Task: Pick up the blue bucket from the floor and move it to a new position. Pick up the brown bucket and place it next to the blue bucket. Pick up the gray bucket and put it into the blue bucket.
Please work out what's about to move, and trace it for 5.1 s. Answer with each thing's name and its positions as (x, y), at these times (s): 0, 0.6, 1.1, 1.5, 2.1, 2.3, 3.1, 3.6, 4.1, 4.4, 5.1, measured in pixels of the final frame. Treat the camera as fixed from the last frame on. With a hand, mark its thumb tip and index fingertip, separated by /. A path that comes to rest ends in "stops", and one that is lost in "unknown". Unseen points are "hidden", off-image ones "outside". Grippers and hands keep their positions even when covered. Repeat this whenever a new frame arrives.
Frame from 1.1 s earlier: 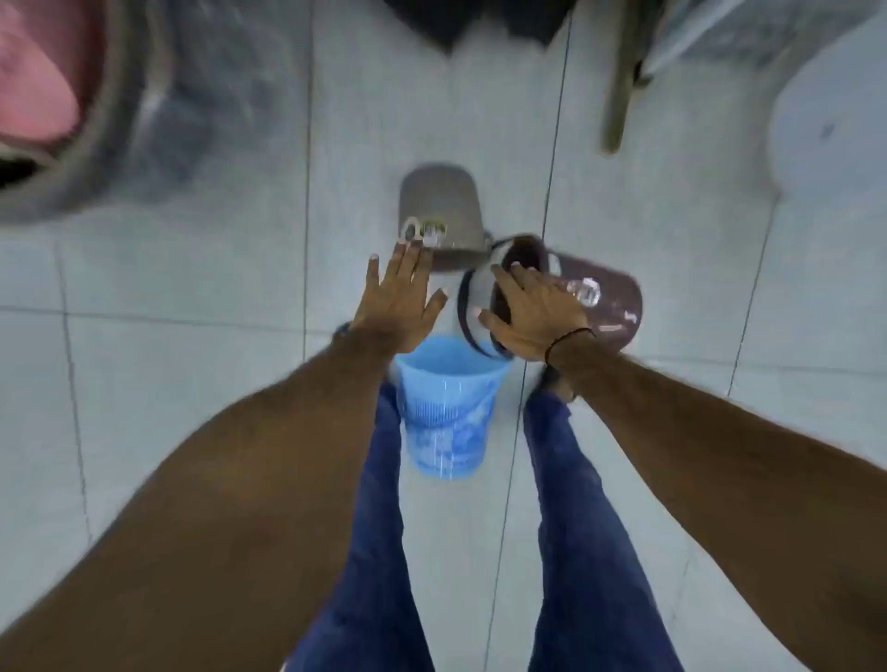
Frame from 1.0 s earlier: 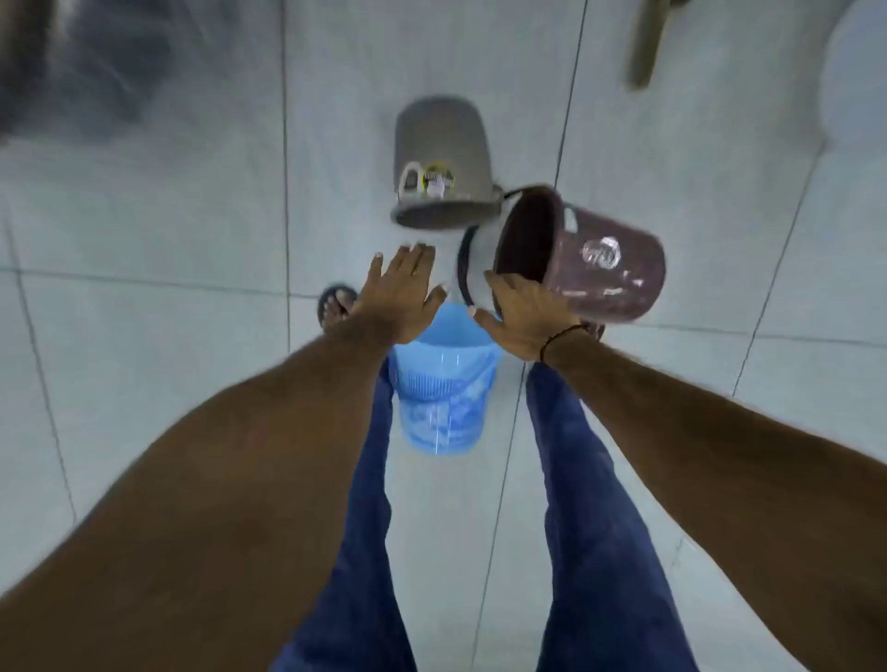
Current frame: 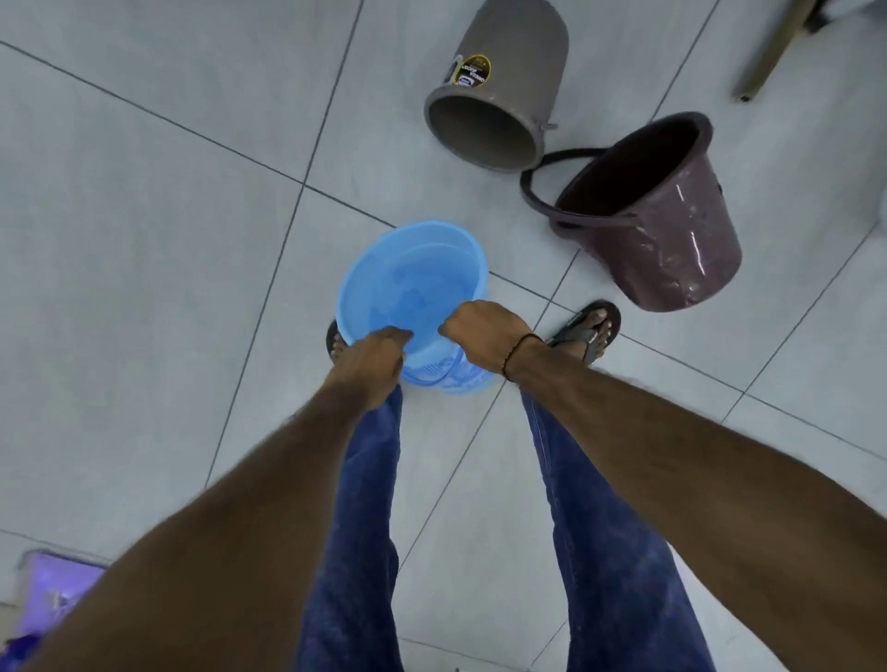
blue plastic bucket: (419, 305) (357, 263) (352, 280) stops
dark maroon-brown bucket: (649, 215) (649, 215) (635, 229) (630, 246) (648, 189) (639, 206) (672, 203) stops
small gray bucket: (499, 86) (499, 86) (499, 86) (499, 86) (499, 86) (499, 86) (499, 86) outside outside (347, 196) (396, 273)
left hand: (393, 357)/(405, 341) (365, 383)/(379, 374) (502, 307)/(507, 284) (629, 265)/(627, 263) (622, 271)/(630, 261) (619, 283)/(627, 269) (360, 75)/(340, 80) (369, 15)/(374, 11) (388, 50)/(394, 11) (319, 353)/(319, 306) (288, 304)/(271, 281)
right hand: (474, 328)/(456, 332) (437, 317)/(428, 333) (570, 254)/(553, 232) (684, 227)/(679, 231) (688, 280)/(682, 278) (671, 294)/(664, 291) outside outside outside (428, 293)/(430, 291) (388, 262)/(395, 252)

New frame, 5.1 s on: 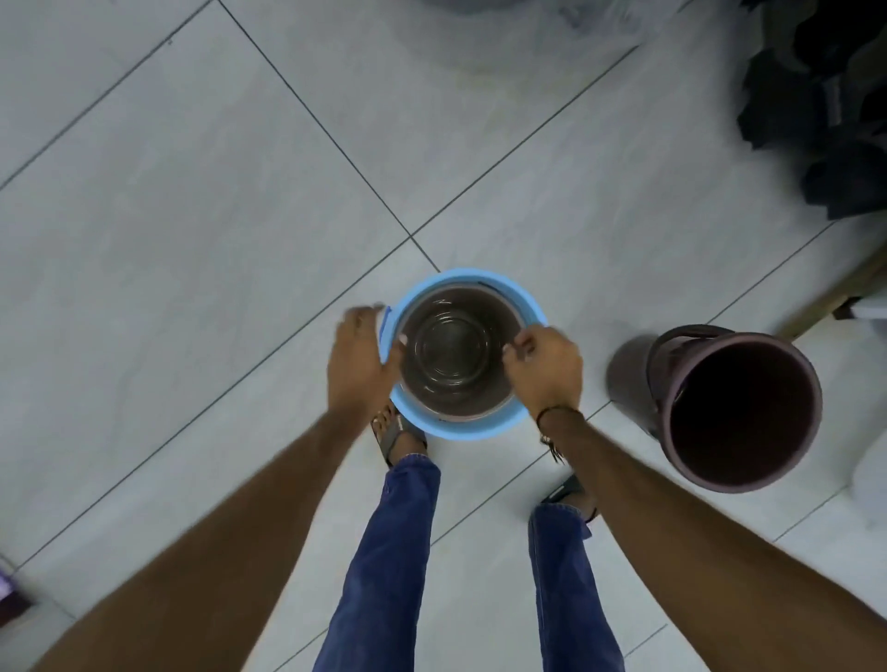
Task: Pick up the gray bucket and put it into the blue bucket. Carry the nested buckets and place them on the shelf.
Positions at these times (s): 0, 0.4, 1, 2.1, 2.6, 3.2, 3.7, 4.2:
blue plastic bucket: (463, 355) (468, 357) (790, 427) (733, 426) (885, 376) hidden hidden hidden
dark maroon-brown bucket: (721, 405) (721, 405) (721, 405) (654, 402) (725, 361) outside hidden outside
small gray bucket: (459, 349) (465, 354) (812, 427) (751, 424) outside hidden hidden hidden
left hand: (395, 344)/(388, 316) (398, 327)/(398, 319) (745, 322)/(751, 312) (726, 378)/(704, 358) (877, 291)/(840, 295) unknown
right hand: (507, 350)/(516, 344) (553, 359)/(546, 342) outside (820, 463)/(789, 474) outside unknown

